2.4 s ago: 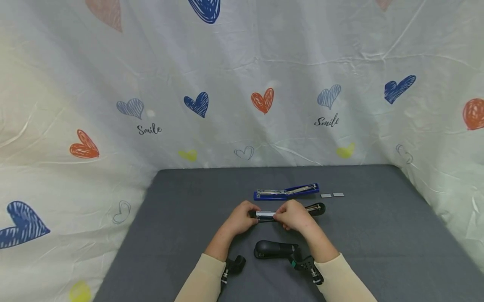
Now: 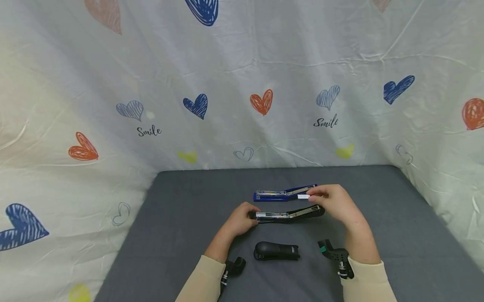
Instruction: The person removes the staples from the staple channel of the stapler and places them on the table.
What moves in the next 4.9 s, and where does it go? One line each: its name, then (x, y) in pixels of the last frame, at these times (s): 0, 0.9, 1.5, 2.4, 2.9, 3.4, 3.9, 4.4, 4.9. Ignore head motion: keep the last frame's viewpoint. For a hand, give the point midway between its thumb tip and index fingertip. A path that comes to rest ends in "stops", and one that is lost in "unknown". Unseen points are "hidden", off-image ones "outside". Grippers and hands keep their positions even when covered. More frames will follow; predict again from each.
silver staple strip: (303, 196) (331, 200) (334, 211) (332, 215) stops
right hand: (306, 197) (334, 200) (337, 211) (335, 215) (334, 208) (332, 193) (314, 188) (296, 192) (279, 199)

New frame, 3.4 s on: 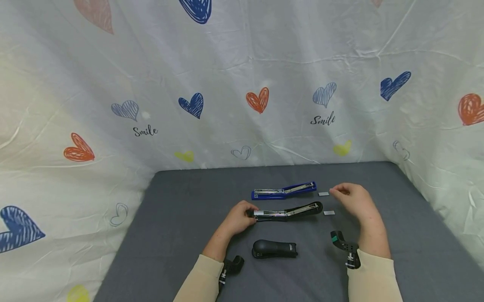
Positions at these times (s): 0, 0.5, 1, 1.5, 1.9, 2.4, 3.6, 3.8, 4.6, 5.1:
silver staple strip: (259, 213) (259, 213) (259, 213) (259, 213) (259, 213) (259, 213) (258, 213) (258, 212) (262, 209) (279, 200)
right hand: (330, 191) (312, 186) (293, 190) (277, 198) (264, 208) (261, 215) (257, 210) (256, 210) (264, 207) (281, 199)

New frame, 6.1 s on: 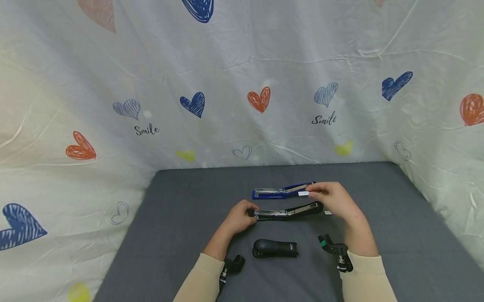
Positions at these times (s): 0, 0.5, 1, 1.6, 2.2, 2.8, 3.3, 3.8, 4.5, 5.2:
silver staple strip: (303, 194) (319, 193) (335, 196) (346, 205) (346, 213) stops
black stapler: (275, 248) (275, 248) (275, 248) (275, 248) (275, 248) (275, 248) (275, 248) (275, 248) (275, 248) (264, 247)
left hand: (256, 215) (256, 215) (256, 215) (256, 215) (257, 215) (257, 215) (256, 215) (256, 214) (249, 231) (257, 251)
right hand: (306, 192) (321, 192) (337, 195) (349, 205) (351, 213) (351, 211) (351, 211) (342, 201) (312, 200) (257, 247)

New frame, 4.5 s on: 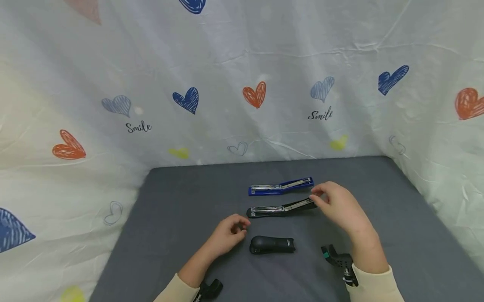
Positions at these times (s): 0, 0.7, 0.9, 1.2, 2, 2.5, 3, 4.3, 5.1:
black stapler: (271, 245) (261, 244) (255, 244) (254, 244) (272, 244) (279, 246) (286, 245) stops
left hand: (246, 228) (254, 248) stops
right hand: (309, 197) (254, 244) (253, 246) (251, 245) (269, 236) (290, 235) (308, 235) (313, 235) (278, 243)

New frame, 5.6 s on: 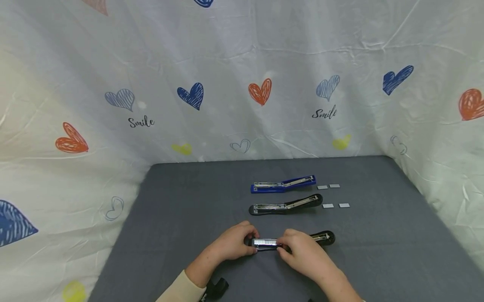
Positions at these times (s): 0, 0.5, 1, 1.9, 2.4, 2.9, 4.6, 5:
silver staple strip: (271, 242) (270, 242) (269, 241) (273, 238) (291, 231) (306, 229) (342, 239) (339, 240)
right hand: (275, 249) (276, 247) (269, 244) (276, 238) (294, 231) (309, 228) (345, 239) (340, 241)

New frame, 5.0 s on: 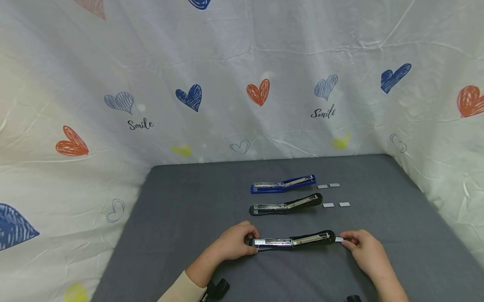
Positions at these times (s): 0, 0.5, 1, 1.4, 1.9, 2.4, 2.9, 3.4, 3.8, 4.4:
right hand: (340, 240) (340, 239) (341, 227) (330, 218) (307, 213) (283, 224) (268, 240) (265, 248) (264, 246) (261, 244)

